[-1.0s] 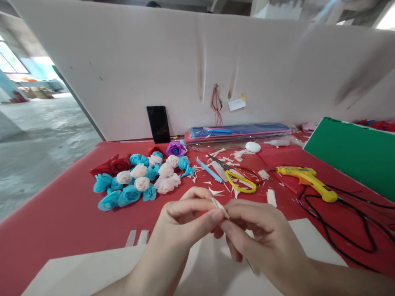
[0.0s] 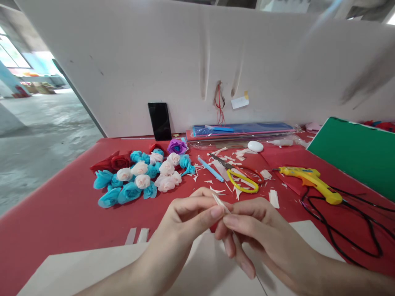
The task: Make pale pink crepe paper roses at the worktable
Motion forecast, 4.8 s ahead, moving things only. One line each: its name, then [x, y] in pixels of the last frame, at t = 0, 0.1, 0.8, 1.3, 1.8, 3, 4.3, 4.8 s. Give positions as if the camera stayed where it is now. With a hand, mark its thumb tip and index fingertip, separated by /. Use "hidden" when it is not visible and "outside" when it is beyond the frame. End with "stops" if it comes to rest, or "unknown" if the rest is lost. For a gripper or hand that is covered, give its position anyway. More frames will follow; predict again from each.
wire stem with pale pink paper bud: [227, 211] [227, 211] [227, 216] [226, 218] [224, 219] [223, 210] [221, 201] [230, 191]
left hand: [226, 205]/[224, 241] [225, 204]/[223, 240] [228, 210]/[232, 240] [230, 213]/[232, 233] [231, 216]/[225, 230] [224, 206]/[220, 218] [220, 198]/[216, 202] unknown
right hand: [219, 219]/[221, 249] [219, 216]/[222, 248] [219, 224]/[229, 251] [221, 227]/[233, 258] [221, 229]/[235, 259] [226, 215]/[234, 237] [223, 202]/[239, 229] [233, 196]/[236, 218]

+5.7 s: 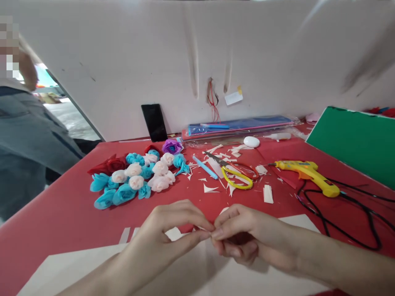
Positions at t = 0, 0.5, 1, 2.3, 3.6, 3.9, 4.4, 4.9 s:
wire stem with pale pink paper bud: [212, 233] [207, 227] [214, 220] [228, 206] [216, 229] [217, 237] [214, 240] [209, 242]
pale pink crepe paper petal: hidden hidden hidden [198, 228] [201, 222] [207, 233] [203, 240] [195, 233]
left hand: [210, 230]/[220, 241] [203, 224]/[212, 238] [194, 213]/[207, 218] [194, 225]/[199, 233] [195, 216]/[198, 223] [195, 233]/[200, 238] [203, 249]/[208, 239] [198, 237]/[200, 234]
right hand: [213, 238]/[219, 253] [207, 235]/[209, 246] [217, 224]/[221, 241] [228, 209]/[229, 224] [217, 235]/[222, 264] [211, 244]/[211, 273] [208, 244]/[217, 277] [209, 251]/[203, 262]

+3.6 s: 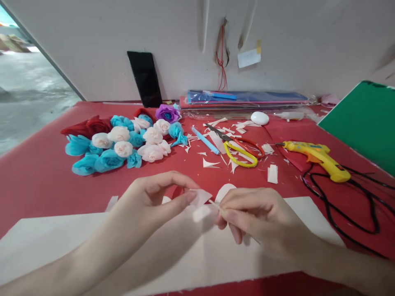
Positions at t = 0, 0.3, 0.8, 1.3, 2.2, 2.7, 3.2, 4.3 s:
wire stem with pale pink paper bud: [219, 208] [221, 218] [217, 220] [211, 222] [212, 218] [213, 218] [217, 219] [216, 257]
pale pink crepe paper petal: [200, 198] [207, 214] [202, 221] [192, 215] [200, 215] [202, 217] [205, 215] [200, 247]
left hand: [194, 192]/[196, 199] [195, 212]/[203, 220] [204, 230]/[215, 224] [198, 218]/[204, 217] [202, 212]/[211, 214] [204, 213]/[208, 214] unknown
right hand: [220, 214]/[224, 245] [215, 226]/[212, 258] [211, 226]/[218, 261] [210, 232]/[202, 244] [212, 226]/[209, 251] [211, 228]/[216, 258] [213, 228]/[222, 259] [211, 253]/outside

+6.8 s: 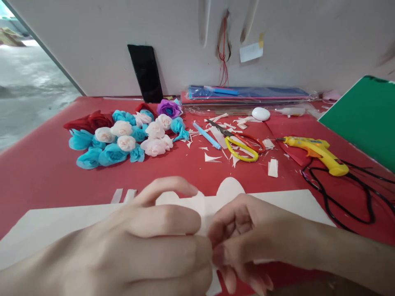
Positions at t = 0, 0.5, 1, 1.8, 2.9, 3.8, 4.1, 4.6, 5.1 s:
wire stem with pale pink paper bud: hidden [212, 227] [210, 233] [210, 220] [212, 211] [211, 224] [211, 219] [210, 215] [213, 224]
pale pink crepe paper petal: hidden [205, 233] [208, 243] [207, 222] [205, 210] [208, 232] [208, 225] [208, 216] [206, 223]
right hand: [212, 269]/[212, 268] [209, 225]/[214, 239] [209, 237]/[216, 242] [214, 225]/[216, 231] [220, 212]/[212, 220] [213, 229]/[212, 236] [216, 227]/[213, 235] [221, 215]/[214, 225] [215, 222]/[214, 232]

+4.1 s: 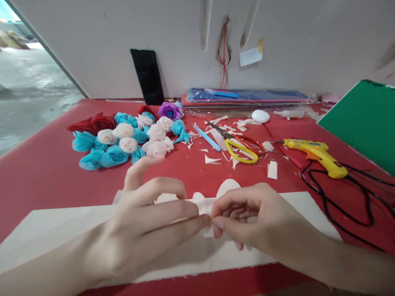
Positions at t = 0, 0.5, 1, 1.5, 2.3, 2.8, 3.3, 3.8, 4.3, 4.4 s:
wire stem with pale pink paper bud: [211, 220] [210, 216] [213, 225] [216, 229] [217, 214] [216, 232] [215, 235] [217, 217] [217, 215] [217, 214]
pale pink crepe paper petal: [208, 226] [207, 217] [206, 224] [209, 224] [213, 211] [212, 235] [213, 237] [211, 214] stops
left hand: [181, 204]/[202, 225] [201, 209]/[201, 227] [202, 215]/[196, 240] [209, 219]/[192, 247] [206, 208]/[201, 233] [197, 218]/[202, 234] [201, 228]/[206, 241] [204, 207]/[209, 221] [207, 208]/[205, 228] [207, 209]/[206, 229]
right hand: [216, 228]/[212, 236] [221, 216]/[214, 226] [215, 223]/[214, 232] [220, 227]/[220, 238] [218, 217]/[215, 231] [213, 237]/[223, 246] [216, 244]/[222, 247] [218, 220]/[218, 230] [209, 224]/[214, 235] [211, 221]/[218, 241]

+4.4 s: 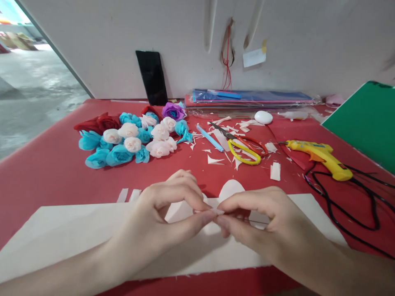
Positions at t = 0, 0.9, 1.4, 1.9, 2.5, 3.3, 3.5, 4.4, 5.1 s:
wire stem with pale pink paper bud: [221, 214] [220, 212] [219, 214] [219, 217] [216, 209] [218, 211] [217, 211] [233, 176] [227, 176]
pale pink crepe paper petal: [217, 212] [217, 212] [214, 214] [210, 216] [211, 209] [211, 213] [212, 211] [232, 164] [223, 169]
left hand: [210, 209]/[210, 228] [212, 207]/[220, 218] [208, 209]/[218, 225] [206, 214]/[213, 230] [205, 210]/[210, 224] [211, 209]/[214, 218] [209, 205]/[216, 218] [231, 209]/[244, 226] [198, 187]/[209, 192]
right hand: [215, 220]/[222, 240] [227, 214]/[223, 235] [219, 219]/[214, 230] [228, 217]/[222, 234] [223, 208]/[216, 214] [220, 217]/[215, 227] [219, 217]/[214, 223] [228, 180]/[234, 177] [225, 176]/[230, 183]

